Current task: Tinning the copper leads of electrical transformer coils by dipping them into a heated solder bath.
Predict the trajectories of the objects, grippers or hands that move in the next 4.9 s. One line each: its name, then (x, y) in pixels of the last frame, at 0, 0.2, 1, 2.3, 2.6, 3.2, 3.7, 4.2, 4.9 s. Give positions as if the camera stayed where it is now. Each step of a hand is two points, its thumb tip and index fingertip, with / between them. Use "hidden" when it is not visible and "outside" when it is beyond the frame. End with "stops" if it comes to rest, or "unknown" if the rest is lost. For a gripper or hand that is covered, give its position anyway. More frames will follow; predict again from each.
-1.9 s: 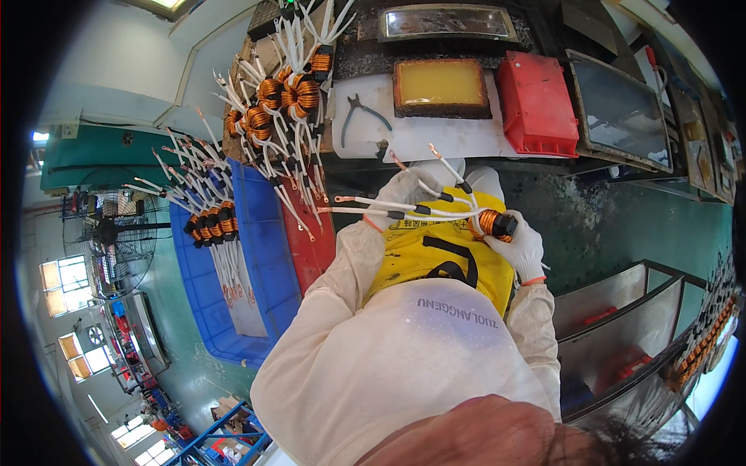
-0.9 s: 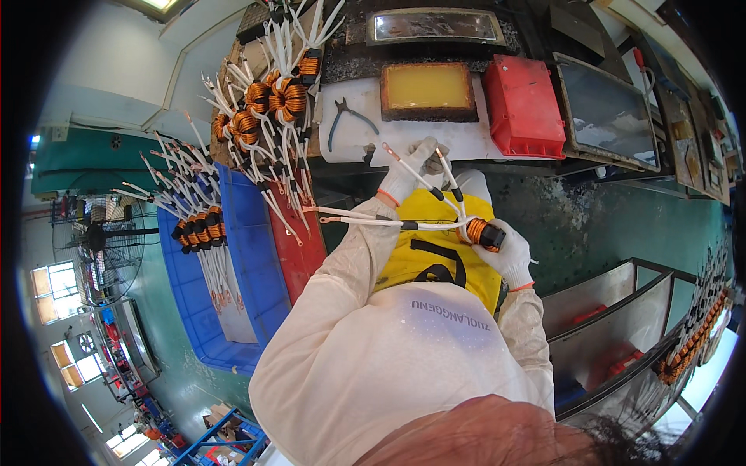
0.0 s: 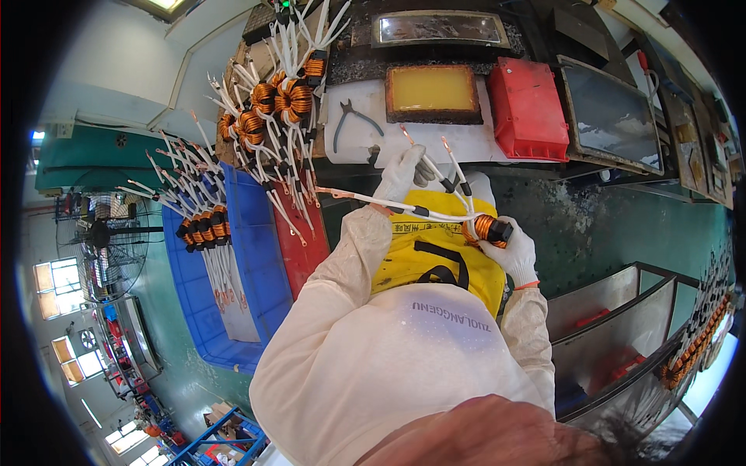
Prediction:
left hand: (419, 147)/(428, 168) (409, 140)/(424, 156) (392, 186)/(405, 179) (408, 192)/(416, 185) (391, 196)/(409, 195) (413, 183)/(412, 176) (420, 169)/(415, 152) (352, 149)/(376, 136) (368, 149)/(385, 148)

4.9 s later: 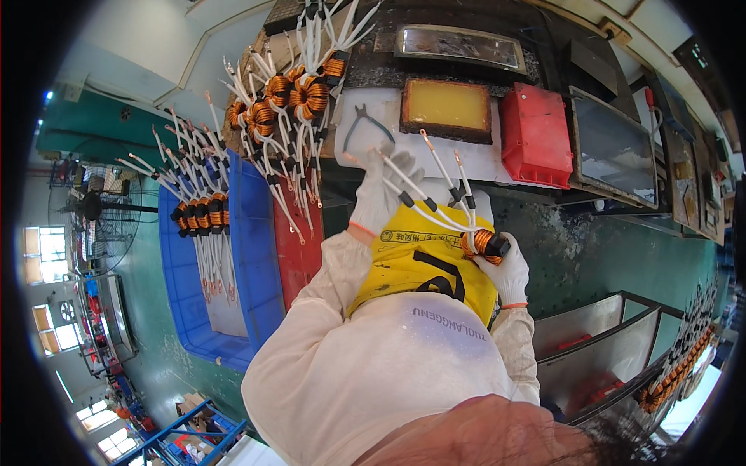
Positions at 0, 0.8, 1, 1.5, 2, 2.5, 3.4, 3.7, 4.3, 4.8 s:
copper toroidal coil with white leads: (483, 243) (560, 162) (558, 143) (555, 132) (553, 130) (550, 130) (555, 127) stops
left hand: (381, 154)/(397, 155) (465, 181)/(474, 172) (496, 192)/(502, 165) (519, 122)/(523, 104) (518, 124)/(515, 114) (515, 128)/(514, 116) (462, 78)/(475, 85) (457, 76)/(474, 80) (469, 90)/(484, 97) (470, 98)/(486, 104)
right hand: (482, 257)/(503, 238) (567, 180)/(581, 153) (565, 159)/(576, 130) (562, 145)/(570, 114) (561, 142)/(567, 111) (560, 141)/(565, 110) (563, 139)/(578, 116) stops

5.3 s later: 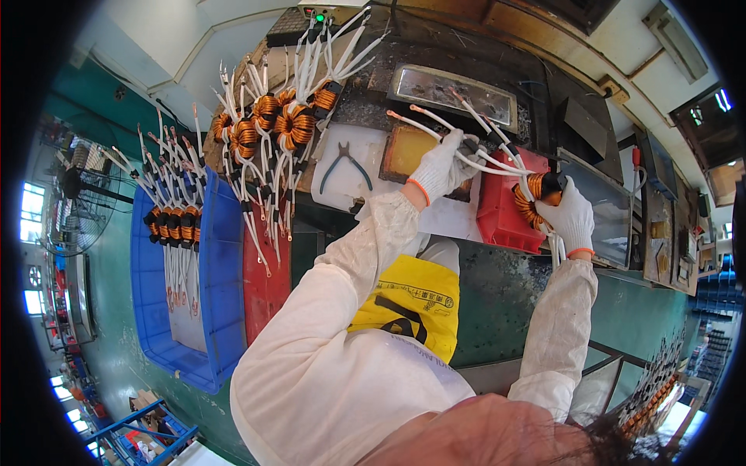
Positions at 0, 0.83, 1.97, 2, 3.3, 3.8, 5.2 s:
copper toroidal coil with white leads: (536, 192) (532, 168) (530, 164) (530, 164) (530, 165) (531, 165) (540, 185)
left hand: (455, 132)/(470, 141) (476, 113)/(474, 111) (471, 114)/(472, 112) (471, 114)/(473, 113) (472, 113)/(474, 113) (471, 112)/(475, 113) (485, 122)/(487, 123)
right hand: (540, 202)/(561, 183) (537, 176)/(557, 167) (535, 170)/(552, 158) (535, 170)/(552, 158) (535, 170)/(552, 159) (537, 171)/(552, 159) (541, 194)/(562, 185)

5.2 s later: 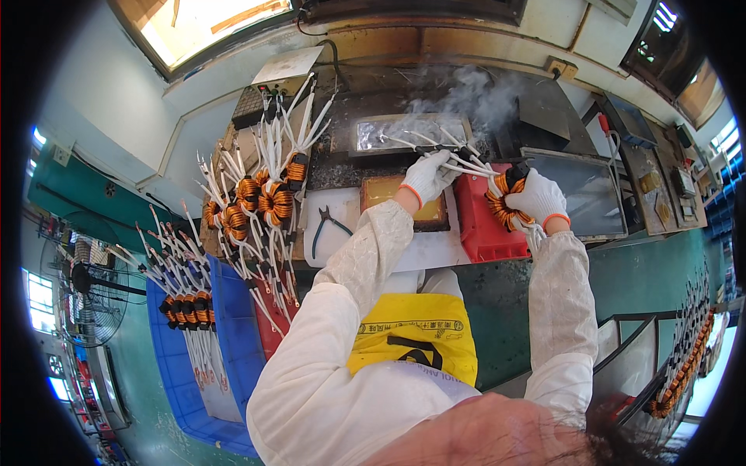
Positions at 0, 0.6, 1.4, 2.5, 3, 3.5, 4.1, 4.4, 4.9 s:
copper toroidal coil with white leads: (509, 192) (519, 201) (525, 209) stops
left hand: (443, 151)/(444, 151) (461, 147)/(462, 143) (493, 261)/(494, 240) (511, 173)/(518, 137) (525, 185)/(543, 168) (487, 172)/(504, 140) (522, 186)/(544, 168) (491, 169)/(505, 137) (491, 149)/(471, 129)
right hand: (511, 200)/(530, 184) (515, 212)/(542, 195) (518, 223)/(545, 220) (515, 220)/(542, 214) stops

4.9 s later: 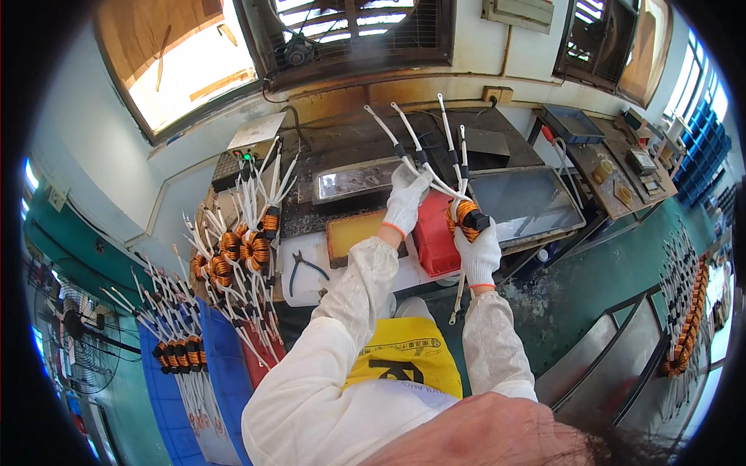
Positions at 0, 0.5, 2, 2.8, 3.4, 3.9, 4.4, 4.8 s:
copper toroidal coil with white leads: (466, 217) (466, 218) (463, 218) (489, 261) (529, 284) (545, 284) (543, 270) (550, 271)
left hand: (423, 174)/(405, 162) (435, 168)/(431, 150) (443, 227)/(445, 220) (472, 248)/(494, 249) (496, 271)/(518, 281) (528, 284)/(548, 296) (537, 279)/(554, 292) (543, 282)/(560, 293)
right hand: (459, 231)/(482, 220) (460, 231)/(482, 221) (459, 231)/(483, 223) (510, 262)/(521, 244) (533, 284)/(547, 274) (542, 291)/(565, 276) (538, 279)/(556, 262) (548, 280)/(566, 263)

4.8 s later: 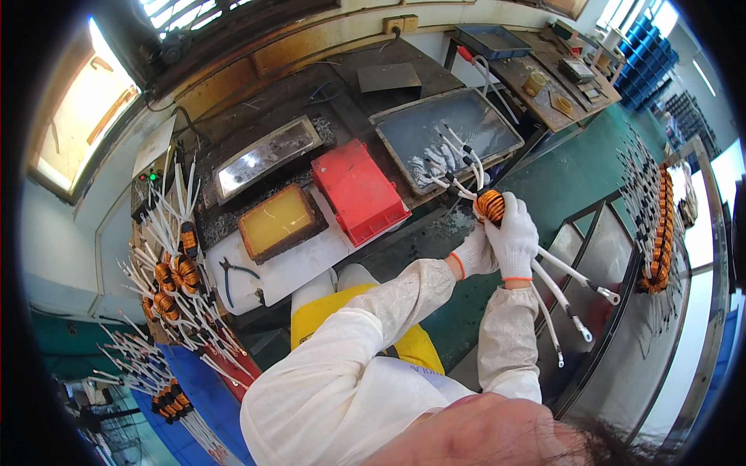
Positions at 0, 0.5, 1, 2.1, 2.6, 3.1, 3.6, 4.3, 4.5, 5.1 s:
copper toroidal coil with white leads: (492, 207) (589, 254) (631, 353) (636, 324) (648, 286) (649, 292) hidden hidden hidden hidden
left hand: (488, 218)/(510, 227) (525, 274)/(535, 294) (386, 271)/(404, 281) (431, 289)/(443, 300) (396, 285)/(410, 292) (407, 285)/(421, 291) (377, 282)/(396, 282) (334, 282)/(351, 278) (311, 287)/(327, 283) (256, 326)/(265, 316)
right hand: (492, 220)/(508, 198) (588, 266)/(608, 247) (633, 359)/(651, 346) (627, 320)/(654, 319) (638, 288)/(663, 282) (622, 288)/(633, 290) (617, 297)/(620, 299) (601, 304)/(610, 304) (532, 291)/(542, 285) (401, 269)/(405, 266)

